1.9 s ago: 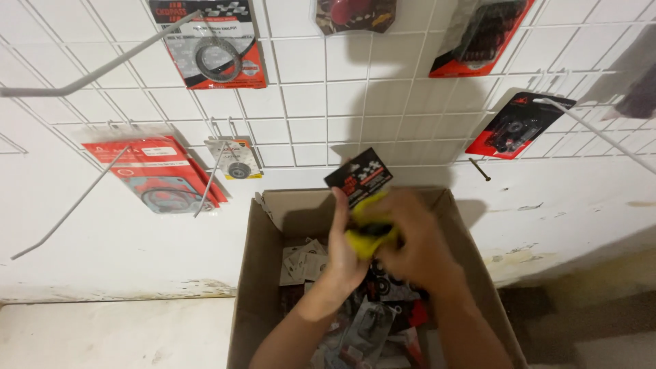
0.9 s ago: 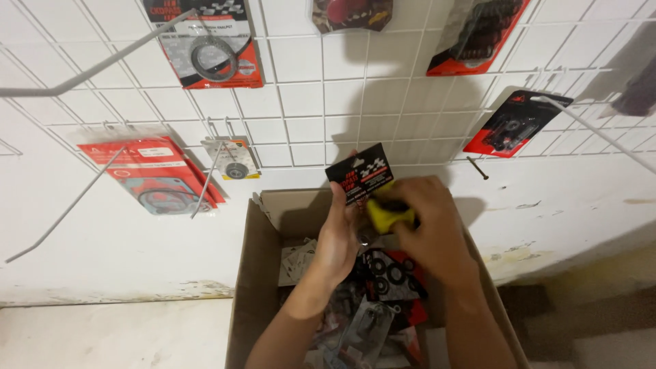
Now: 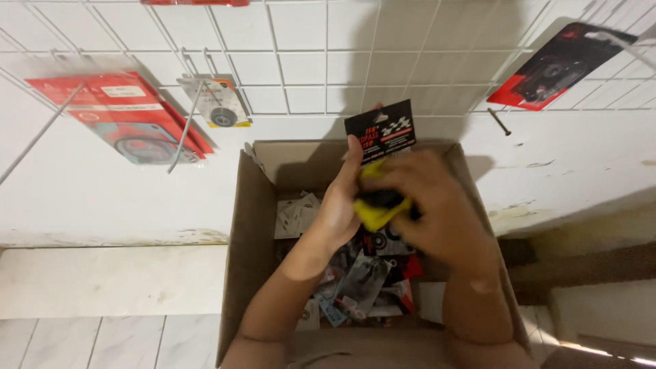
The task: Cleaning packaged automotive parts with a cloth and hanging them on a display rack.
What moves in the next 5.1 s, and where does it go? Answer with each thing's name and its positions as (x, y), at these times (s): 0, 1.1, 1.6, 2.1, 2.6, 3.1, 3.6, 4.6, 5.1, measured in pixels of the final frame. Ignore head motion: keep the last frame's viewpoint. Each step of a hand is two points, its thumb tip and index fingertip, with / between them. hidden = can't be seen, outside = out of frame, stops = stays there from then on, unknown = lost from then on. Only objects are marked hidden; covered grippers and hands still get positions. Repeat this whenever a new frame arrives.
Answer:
clear parts packet with black header card: (383, 154) (386, 153) (386, 149) (384, 150) (385, 141) (380, 147) (368, 145) (339, 144) (341, 148)
yellow and gray cloth: (381, 200) (408, 173) (397, 168) (400, 168) (382, 177) (393, 175) (375, 182) (394, 160) (374, 177)
left hand: (349, 145)/(391, 151) (371, 119)/(391, 115) (382, 109)/(391, 107) (360, 147)/(390, 113) (359, 135)/(403, 138) (351, 126)/(406, 130) (340, 109)/(363, 110) (286, 133)/(351, 113) (297, 150)/(344, 134)
right hand: (388, 216)/(376, 184) (415, 188)/(406, 156) (413, 181)/(400, 161) (404, 186)/(403, 159) (386, 196)/(379, 182) (403, 189)/(397, 169) (382, 207)/(384, 180) (407, 175)/(391, 153) (373, 208)/(353, 207)

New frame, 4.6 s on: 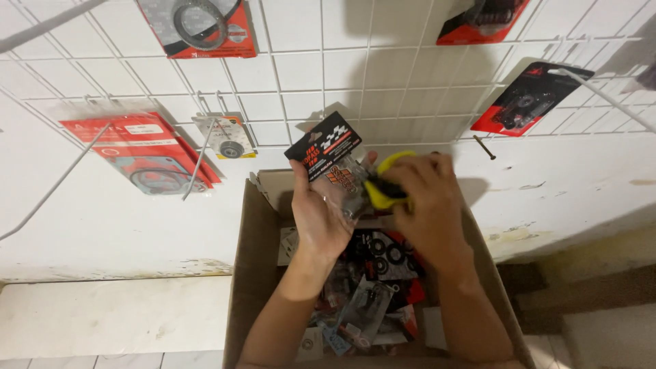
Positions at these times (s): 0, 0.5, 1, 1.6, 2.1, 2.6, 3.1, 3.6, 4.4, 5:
clear parts packet with black header card: (336, 168) (339, 172) (355, 165) (370, 167) (362, 170) (359, 172) (359, 161) (360, 176) (357, 170) (357, 169)
yellow and gray cloth: (387, 182) (369, 198) (368, 202) (370, 202) (391, 198) (417, 188) (421, 234) (406, 220) (458, 191) (404, 198)
left hand: (288, 159)/(347, 140) (298, 175)/(341, 159) (301, 154)/(372, 154) (344, 166)/(369, 130) (333, 126)/(353, 129) (330, 165)/(356, 131) (332, 158)/(363, 165) (322, 156)/(377, 157) (326, 167)/(364, 141) (411, 234)/(370, 153)
right hand: (400, 196)/(384, 176) (369, 227)/(350, 227) (369, 217)/(353, 192) (370, 217)/(358, 201) (395, 204)/(400, 167) (445, 162)/(450, 141) (473, 217)/(449, 170) (413, 172)/(438, 155) (474, 183)/(490, 129) (395, 222)/(395, 163)

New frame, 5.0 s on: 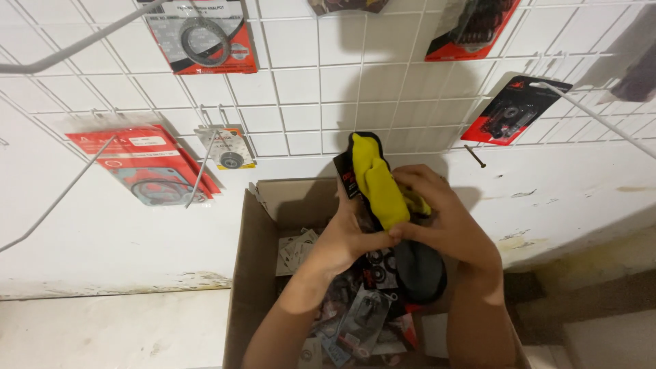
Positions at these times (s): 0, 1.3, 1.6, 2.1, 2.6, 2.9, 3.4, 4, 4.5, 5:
clear parts packet with black header card: (350, 182) (352, 192) (359, 195) (372, 195) (343, 180) (355, 184) (344, 159) (339, 175) (348, 181) (343, 181)
yellow and gray cloth: (395, 210) (364, 234) (367, 251) (403, 237) (389, 216) (427, 190) (343, 210) (374, 186) (410, 183) (398, 185)
left hand: (402, 244)/(362, 167) (347, 237)/(361, 192) (359, 232)/(368, 190) (393, 224)/(378, 158) (387, 209)/(328, 149) (326, 177)/(367, 186) (323, 191)/(359, 176) (293, 163)/(359, 159) (311, 174)/(364, 172) (296, 183)/(353, 184)
right hand: (386, 233)/(386, 177) (384, 264)/(390, 188) (413, 234)/(397, 214) (422, 194)/(423, 193) (369, 260)/(371, 176) (421, 198)/(441, 145) (342, 222)/(336, 173) (369, 210)/(356, 174) (410, 187)/(411, 153) (407, 174)/(411, 141)

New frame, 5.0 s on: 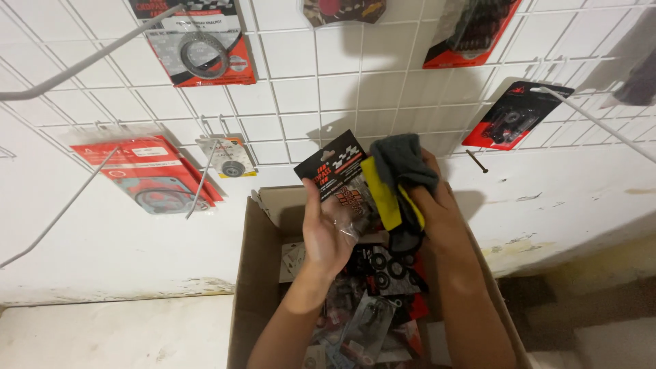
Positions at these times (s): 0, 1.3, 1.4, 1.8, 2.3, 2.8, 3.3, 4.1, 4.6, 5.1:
clear parts packet with black header card: (343, 186) (348, 182) (346, 176) (340, 173) (338, 180) (346, 181) (334, 182) (350, 185) (350, 179) (355, 189)
yellow and gray cloth: (400, 189) (387, 190) (366, 208) (351, 217) (371, 196) (354, 232) (379, 208) (390, 198) (353, 226) (395, 193)
left hand: (297, 188)/(354, 188) (308, 174)/(374, 167) (306, 171)/(368, 166) (293, 172)/(357, 184) (288, 164)/(359, 158) (306, 173)/(362, 171) (295, 176)/(343, 147) (311, 180)/(375, 167) (321, 180)/(377, 175) (322, 177)/(373, 164)
right hand: (408, 178)/(412, 144) (400, 210)/(379, 163) (357, 228)/(346, 193) (359, 231)/(333, 211) (383, 211)/(361, 182) (380, 261)/(335, 241) (401, 230)/(366, 220) (393, 232)/(374, 187) (378, 262)/(337, 232) (407, 227)/(378, 186)

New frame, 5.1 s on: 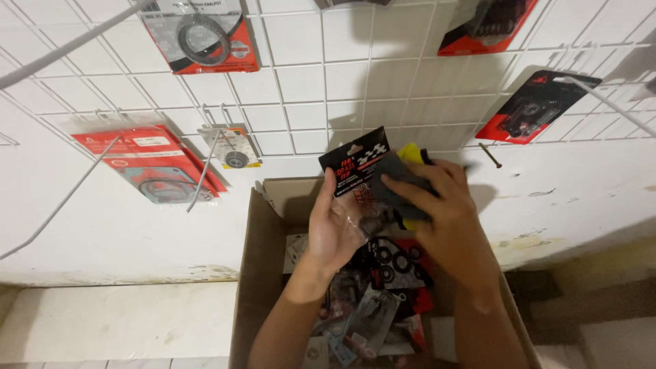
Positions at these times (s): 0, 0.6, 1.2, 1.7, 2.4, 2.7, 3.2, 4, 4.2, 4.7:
clear parts packet with black header card: (362, 183) (362, 178) (360, 176) (342, 177) (370, 177) (337, 172) (346, 177) (358, 164) (369, 189) (398, 164)
yellow and gray cloth: (404, 189) (380, 207) (368, 219) (407, 189) (404, 189) (366, 192) (378, 194) (363, 201) (415, 172) (365, 191)
left hand: (328, 171)/(381, 158) (332, 174)/(372, 159) (333, 174)/(380, 166) (318, 170)/(357, 166) (377, 187)/(357, 143) (297, 175)/(355, 164) (298, 161)/(373, 157) (319, 173)/(375, 169) (318, 159)/(381, 165) (330, 168)/(373, 171)
right hand: (415, 224)/(385, 181) (409, 242)/(368, 212) (383, 252)/(353, 224) (415, 225)/(391, 181) (372, 208)/(401, 154) (375, 217)/(356, 179) (402, 206)/(360, 178) (388, 223)/(351, 189) (425, 192)/(408, 144) (378, 211)/(348, 178)

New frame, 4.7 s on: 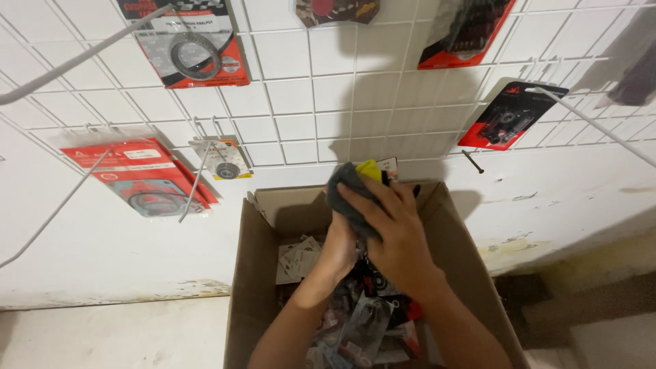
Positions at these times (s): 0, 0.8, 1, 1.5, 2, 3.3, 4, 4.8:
clear parts packet with black header card: (384, 172) (337, 185) (333, 186) (332, 191) (342, 180) (336, 177) (335, 179) (398, 170)
yellow and gray cloth: (354, 199) (370, 203) (334, 248) (374, 207) (349, 224) (361, 204) (374, 214) (420, 350)
left hand: (320, 178)/(362, 180) (290, 173)/(368, 160) (284, 183)/(342, 154) (284, 179)/(359, 161) (302, 190)/(359, 186) (312, 191)/(325, 185) (304, 179)/(326, 191) (369, 162)/(387, 145)
right hand: (367, 217)/(337, 187) (360, 237)/(362, 192) (363, 280)/(325, 262) (392, 236)/(369, 212) (361, 260)/(334, 222) (366, 220)/(353, 201) (393, 238)/(363, 218) (445, 161)/(452, 137)

